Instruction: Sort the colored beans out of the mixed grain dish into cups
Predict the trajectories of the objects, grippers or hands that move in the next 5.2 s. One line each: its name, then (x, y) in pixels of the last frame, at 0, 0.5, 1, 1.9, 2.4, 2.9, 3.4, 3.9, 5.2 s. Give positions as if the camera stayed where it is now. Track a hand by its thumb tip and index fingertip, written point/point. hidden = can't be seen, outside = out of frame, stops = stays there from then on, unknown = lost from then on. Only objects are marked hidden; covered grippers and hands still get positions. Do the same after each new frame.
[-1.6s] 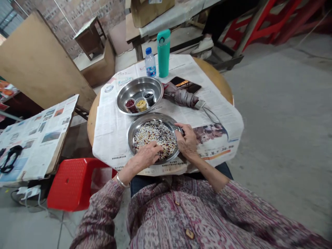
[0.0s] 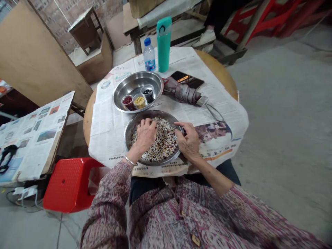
left hand: (156, 129)/(157, 125) (169, 149)/(174, 142) (151, 149)/(145, 138) (167, 148)/(169, 144) (160, 132)/(158, 126) (136, 139)/(141, 140) (129, 132)/(129, 130) (130, 133)/(131, 129) (131, 132)/(132, 129)
right hand: (177, 129)/(174, 124) (177, 130)/(174, 125) (176, 130)/(174, 125) (177, 130)/(173, 125) (177, 130)/(173, 125) (176, 131)/(174, 126) (168, 124)/(167, 122) (126, 103)/(125, 104) (146, 154)/(145, 157)

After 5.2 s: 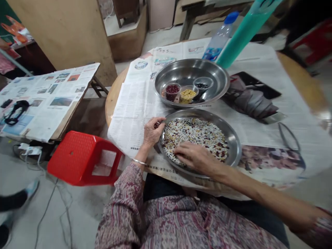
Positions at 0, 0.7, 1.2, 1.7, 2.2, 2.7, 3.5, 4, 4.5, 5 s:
right hand: (177, 153)/(174, 156) (182, 149)/(177, 151) (179, 147)/(176, 145) (190, 133)/(184, 131) (177, 153)/(173, 154) unknown

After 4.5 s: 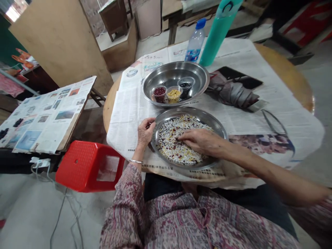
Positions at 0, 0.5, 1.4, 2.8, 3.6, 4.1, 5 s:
left hand: (155, 123)/(156, 120) (155, 124)/(156, 121) (190, 157)/(198, 152) (201, 142)/(206, 141) (200, 136)/(204, 133) (191, 155)/(197, 153) (169, 136)/(173, 138)

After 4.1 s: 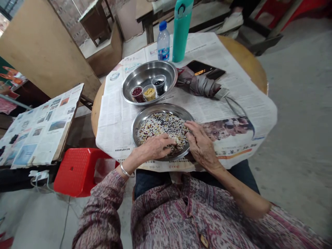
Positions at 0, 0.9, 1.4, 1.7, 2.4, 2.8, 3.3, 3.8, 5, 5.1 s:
left hand: (168, 148)/(174, 145) (149, 133)/(154, 134) (164, 139)/(169, 137) (159, 124)/(164, 121) (150, 137)/(154, 138) (144, 140)/(148, 141) (143, 140)/(148, 141) (144, 138)/(144, 141) (146, 140)/(150, 142) (146, 140)/(150, 142)
right hand: (188, 133)/(181, 123) (187, 133)/(181, 123) (187, 134)/(181, 125) (188, 135)/(181, 126) (187, 136)/(181, 127) (182, 139)/(177, 135) (166, 140)/(159, 141) (150, 146)/(145, 140) (147, 97)/(146, 96) (147, 96)/(147, 96)

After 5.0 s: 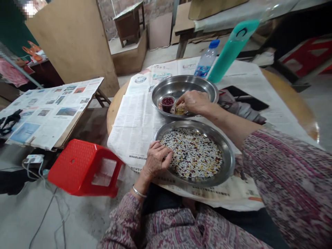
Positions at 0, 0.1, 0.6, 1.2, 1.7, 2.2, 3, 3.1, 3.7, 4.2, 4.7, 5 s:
left hand: (171, 153)/(174, 156) (171, 153)/(173, 156) (172, 153)/(174, 156) (170, 151)/(173, 151) (170, 151)/(173, 150) (170, 149)/(173, 147) stops
right hand: (179, 107)/(176, 105) (179, 106)/(178, 105) (180, 100)/(181, 102) (183, 156)/(182, 159) (177, 147)/(174, 143) (185, 148)/(180, 148) (170, 145)/(166, 143) (176, 141)/(173, 140) (188, 148)/(182, 148) (190, 160)/(181, 159) (201, 164)/(188, 166) (177, 149)/(168, 145)

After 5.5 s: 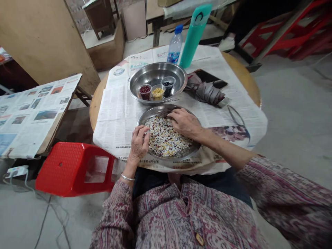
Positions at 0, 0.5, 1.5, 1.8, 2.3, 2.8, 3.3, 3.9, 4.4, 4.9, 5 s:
left hand: (148, 134)/(151, 130) (148, 134)/(151, 131) (151, 135)/(154, 136) (151, 135)/(154, 136) (150, 135)/(153, 136) (151, 135)/(153, 136) (161, 141)/(163, 134) (178, 136)/(181, 134) (176, 149)/(184, 146) (159, 126)/(159, 120) (165, 132)/(164, 120)
right hand: (170, 121)/(166, 120) (165, 146)/(163, 147) (169, 84)/(170, 83) (169, 84)/(169, 83) (169, 81)/(168, 83) (168, 133)/(166, 136) (185, 129)/(180, 129) (193, 132)/(186, 125) stops

